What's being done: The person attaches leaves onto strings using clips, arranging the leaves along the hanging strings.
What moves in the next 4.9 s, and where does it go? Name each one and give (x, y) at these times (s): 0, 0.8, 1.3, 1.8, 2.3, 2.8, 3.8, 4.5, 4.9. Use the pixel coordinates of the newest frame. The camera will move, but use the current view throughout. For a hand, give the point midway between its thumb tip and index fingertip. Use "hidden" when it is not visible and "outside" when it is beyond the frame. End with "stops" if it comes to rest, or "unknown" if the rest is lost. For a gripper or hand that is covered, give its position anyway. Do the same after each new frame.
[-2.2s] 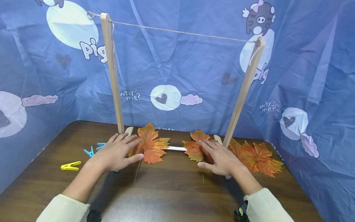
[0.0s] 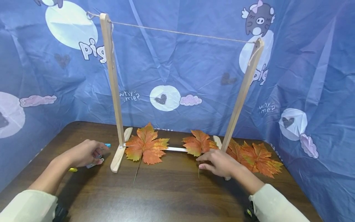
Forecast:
orange maple leaf: (200, 144) (197, 135) (204, 135) (203, 122) (208, 121) (212, 113) (211, 104) (211, 101) (210, 100)
gray clothespin: (93, 163) (109, 156) (135, 136) (157, 119) (165, 97) (178, 80) (217, 23) (226, 27) (224, 34)
left hand: (108, 155) (120, 151) (141, 135) (159, 117) (167, 97) (181, 78) (218, 15) (225, 19) (224, 26)
right hand: (195, 160) (193, 144) (199, 126) (207, 112) (217, 100) (220, 88) (216, 77) (216, 74) (214, 73)

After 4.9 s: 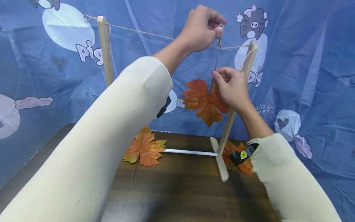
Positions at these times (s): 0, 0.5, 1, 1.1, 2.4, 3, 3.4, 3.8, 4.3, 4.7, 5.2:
orange maple leaf: (206, 102) (207, 101) (207, 101) (207, 101) (208, 97) (209, 92) stops
gray clothespin: (220, 38) (218, 44) (217, 45) (217, 45) (219, 50) (219, 48) stops
left hand: (219, 30) (219, 35) (217, 38) (217, 37) (219, 41) (216, 36) (205, 33) (186, 34) (157, 68) (139, 99) (120, 130)
right hand: (210, 75) (210, 73) (209, 73) (209, 73) (210, 67) (214, 66) (213, 69) (207, 76) (189, 92) (179, 109) (167, 132)

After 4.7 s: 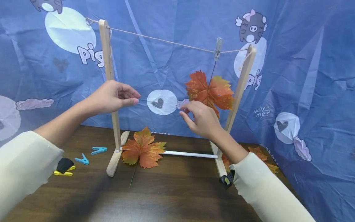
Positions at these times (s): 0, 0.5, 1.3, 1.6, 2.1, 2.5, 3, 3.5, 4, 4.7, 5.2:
orange maple leaf: (143, 149) (143, 149) (143, 149) (143, 149) (143, 149) (143, 146) (143, 148) (147, 148) (155, 140) (163, 149) (171, 149)
blue clothespin: (99, 150) (99, 150) (99, 150) (101, 150) (101, 149) (100, 149) (101, 150) (102, 149) (100, 144) (103, 134) (102, 123)
left hand: (139, 101) (120, 132) (101, 143) (100, 146) (102, 148) (102, 149) (101, 149) (101, 148) (101, 144) (104, 133) (104, 119)
right hand: (179, 112) (167, 134) (146, 156) (141, 162) (134, 168) (132, 171) (131, 171) (133, 170) (139, 155) (153, 133) (163, 125)

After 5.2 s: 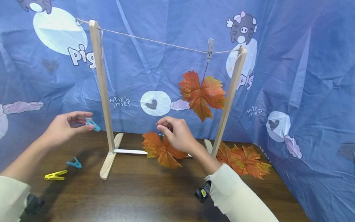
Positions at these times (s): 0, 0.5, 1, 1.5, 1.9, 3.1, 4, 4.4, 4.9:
orange maple leaf: (164, 150) (176, 142) (184, 135) (188, 128) (187, 120) (185, 109) (181, 106) stops
blue clothespin: (93, 125) (94, 116) (105, 112) (118, 102) (126, 89) (161, 59) (183, 34) (185, 37) (185, 46)
left hand: (96, 121) (98, 113) (110, 111) (123, 103) (131, 89) (165, 56) (187, 29) (187, 32) (186, 41)
right hand: (157, 126) (166, 118) (175, 108) (181, 99) (182, 93) (180, 78) (178, 76) stops

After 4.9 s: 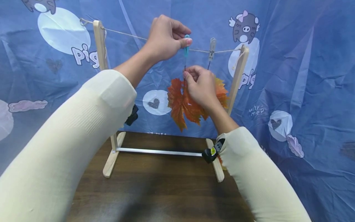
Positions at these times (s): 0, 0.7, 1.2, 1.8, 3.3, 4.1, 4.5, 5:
orange maple leaf: (184, 104) (188, 99) (191, 99) (181, 98) (180, 93) stops
left hand: (189, 40) (188, 45) (189, 46) (189, 44) (148, 89) (118, 114) (106, 127) (93, 143)
right hand: (182, 74) (183, 69) (185, 67) (186, 69) (213, 91) (229, 106) (232, 124) (231, 150)

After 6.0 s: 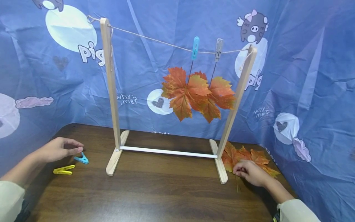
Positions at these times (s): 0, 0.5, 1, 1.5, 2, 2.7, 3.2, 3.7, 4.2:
orange maple leaf: (257, 158) (256, 157) (258, 160) (257, 160) (255, 159) (253, 150) (253, 140) (244, 139) (237, 142)
right hand: (231, 171) (236, 170) (236, 169) (235, 170) (234, 171) (238, 169) (240, 163) (229, 162) (216, 162)

